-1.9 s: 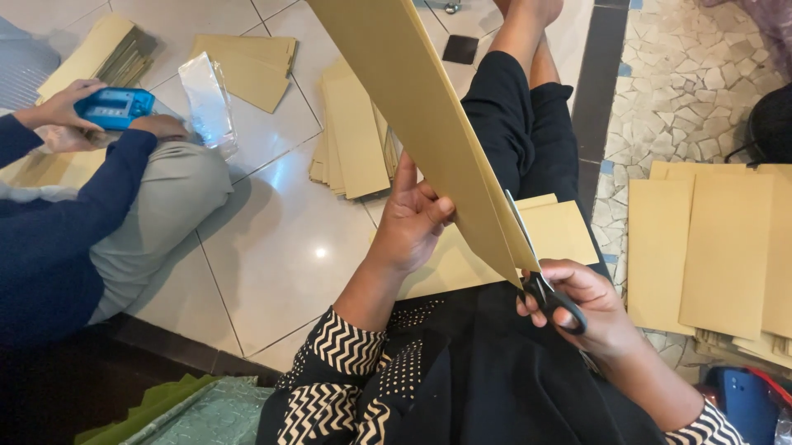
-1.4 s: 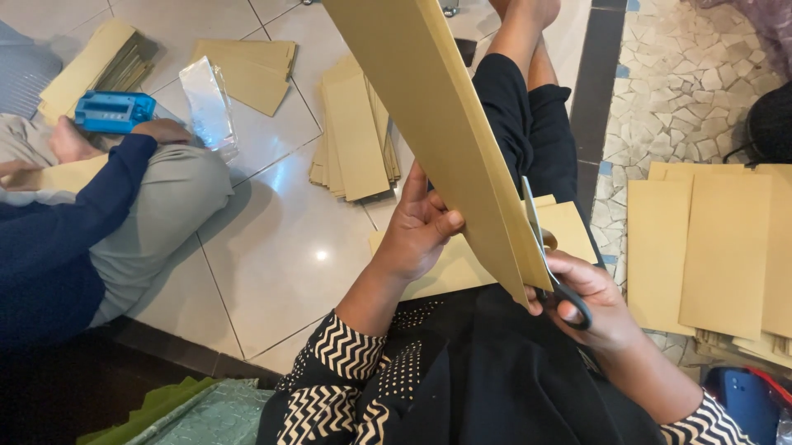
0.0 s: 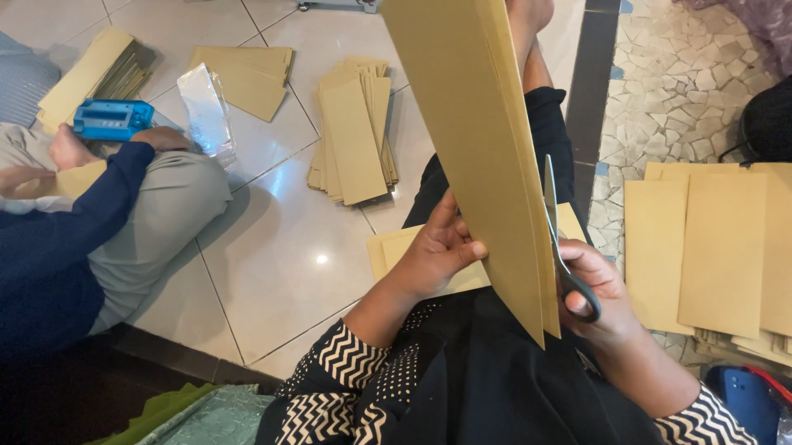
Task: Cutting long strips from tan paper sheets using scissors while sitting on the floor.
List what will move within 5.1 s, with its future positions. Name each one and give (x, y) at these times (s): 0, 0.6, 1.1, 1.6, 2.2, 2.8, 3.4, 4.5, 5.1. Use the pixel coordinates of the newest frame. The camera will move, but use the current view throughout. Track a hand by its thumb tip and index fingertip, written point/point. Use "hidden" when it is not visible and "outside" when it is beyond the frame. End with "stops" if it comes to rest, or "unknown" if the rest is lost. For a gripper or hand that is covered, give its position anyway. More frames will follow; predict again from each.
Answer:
black-handled scissors: (559, 257) (560, 250) (567, 245) (573, 237) (585, 221) (602, 210) (558, 213) (455, 256) (484, 327)
folded tan paper sheets: (480, 148) (496, 161) (508, 171) (518, 182) (531, 190) (545, 197) (490, 163) (434, 176) (384, 192)
left hand: (482, 249)/(459, 174) (494, 257)/(477, 184) (500, 268)/(488, 196) (503, 271)/(492, 200) (506, 274)/(496, 204) (507, 277)/(507, 216) (490, 252)/(471, 190) (406, 241)/(421, 206) (424, 181)/(450, 151)
right hand: (578, 301)/(550, 254) (566, 291)/(555, 239) (568, 289)/(563, 237) (571, 285)/(570, 235) (584, 277)/(585, 230) (603, 270)/(599, 223) (557, 264)/(564, 222) (469, 279)/(455, 247) (503, 344)/(480, 304)

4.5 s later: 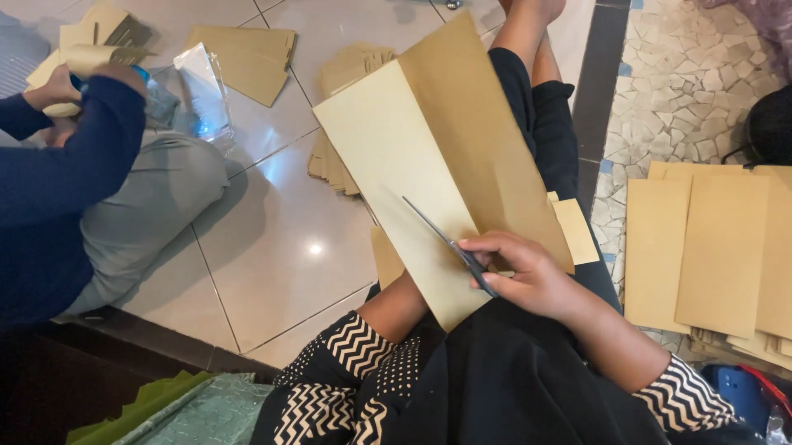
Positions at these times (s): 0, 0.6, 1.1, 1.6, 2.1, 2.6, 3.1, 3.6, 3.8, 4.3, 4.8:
black-handled scissors: (463, 253) (497, 327) (469, 248) (479, 248) (475, 253) (530, 206) (577, 186) (529, 279) (523, 281) (525, 275) (525, 283)
folded tan paper sheets: (443, 171) (394, 186) (400, 188) (434, 162) (465, 174) (521, 156) (468, 153) (393, 118) (394, 120) (385, 115) (384, 118)
left hand: (411, 236)/(427, 201) (432, 175)/(460, 146) (428, 171)/(463, 150) (371, 183)/(402, 147) (447, 189)/(436, 168) (491, 246)/(482, 206) (455, 200)/(437, 165) (413, 176)/(408, 145) (410, 172)/(404, 145) (415, 180)/(395, 147) (413, 180)/(391, 149)
right hand: (476, 277)/(463, 244) (516, 345)/(493, 304) (479, 282)/(471, 243) (483, 281)/(484, 243) (485, 287)/(485, 250) (523, 240)/(536, 201) (550, 233)/(575, 189) (562, 330)/(526, 286) (563, 335)/(522, 288) (557, 331)/(524, 282) (551, 328)/(527, 286)

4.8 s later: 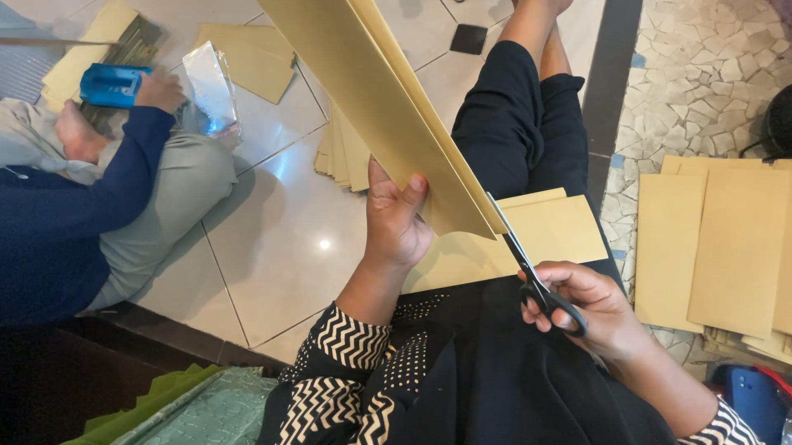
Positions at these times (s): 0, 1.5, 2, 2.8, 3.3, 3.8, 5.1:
black-handled scissors: (530, 274) (548, 267) (554, 254) (560, 241) (576, 229) (592, 229) (629, 200)
folded tan paper sheets: (386, 109) (436, 126) (455, 130) (478, 135) (493, 140) (518, 147) (548, 162)
left hand: (415, 171)/(394, 140) (461, 203)/(441, 160) (477, 214)/(460, 169) (492, 227)/(483, 187) (498, 243)/(493, 201) (506, 253)/(505, 215) (510, 268)/(512, 224)
right hand: (556, 320)/(532, 278) (564, 314)/(537, 253) (565, 301)/(542, 246) (562, 293)/(557, 244) (584, 293)/(574, 243) (597, 291)/(589, 242) (633, 270)/(622, 220)

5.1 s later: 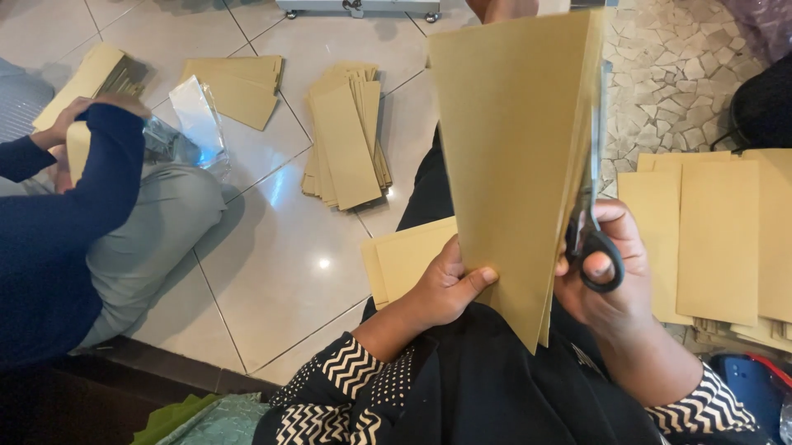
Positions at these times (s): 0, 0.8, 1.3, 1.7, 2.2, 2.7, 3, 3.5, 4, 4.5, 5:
black-handled scissors: (589, 198) (621, 179) (642, 174) (520, 272) (514, 271) (506, 256) (507, 256) (512, 251) (516, 247) (525, 244) (525, 239)
folded tan paper sheets: (517, 167) (545, 182) (439, 149) (391, 135) (383, 134) (361, 136) (355, 132) (366, 134) (381, 135) (401, 145) (402, 144)
left hand: (489, 272)/(489, 228) (496, 279)/(500, 236) (451, 227)/(434, 189) (404, 188)/(394, 158) (396, 187)/(389, 164) (401, 195)/(379, 169) (396, 196)/(372, 169) (412, 206)/(389, 174) (429, 216)/(408, 182) (442, 224)/(423, 185) (444, 229)/(428, 190)
right hand: (597, 264)/(587, 217) (626, 243)/(620, 200) (658, 247)/(646, 198) (560, 314)/(523, 279) (551, 317)/(517, 280) (538, 302)/(509, 263) (537, 298)/(510, 261) (542, 295)/(513, 257) (538, 292)/(514, 242) (544, 286)/(517, 245) (544, 285)/(523, 245)

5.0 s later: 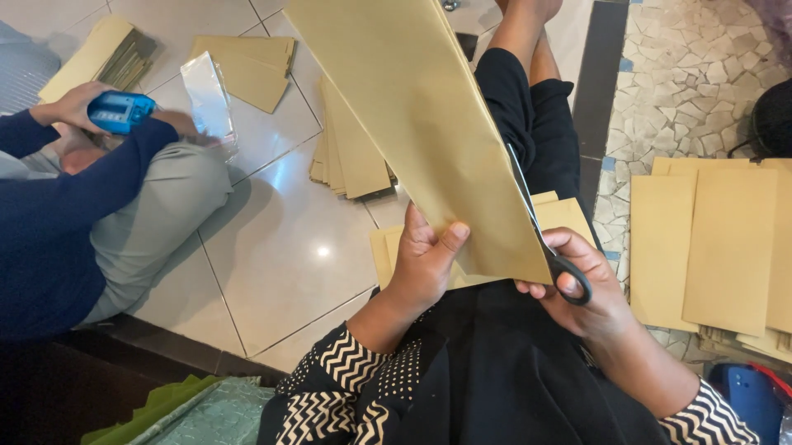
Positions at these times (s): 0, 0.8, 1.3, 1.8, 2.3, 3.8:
black-handled scissors: (542, 237) (549, 228) (560, 216) (573, 206) (585, 197) (631, 172)
folded tan paper sheets: (423, 133) (450, 146) (473, 150) (495, 156) (513, 158) (556, 178)
left hand: (461, 222)/(446, 182) (480, 238)/(470, 197) (487, 246)/(483, 209) (498, 253)/(497, 227) (503, 258)/(501, 236) (511, 274)/(511, 233)
right hand: (560, 284)/(539, 242) (564, 272)/(545, 234) (574, 265)/(554, 227) (594, 256)/(574, 221) (601, 251)/(584, 214) (643, 234)/(626, 198)

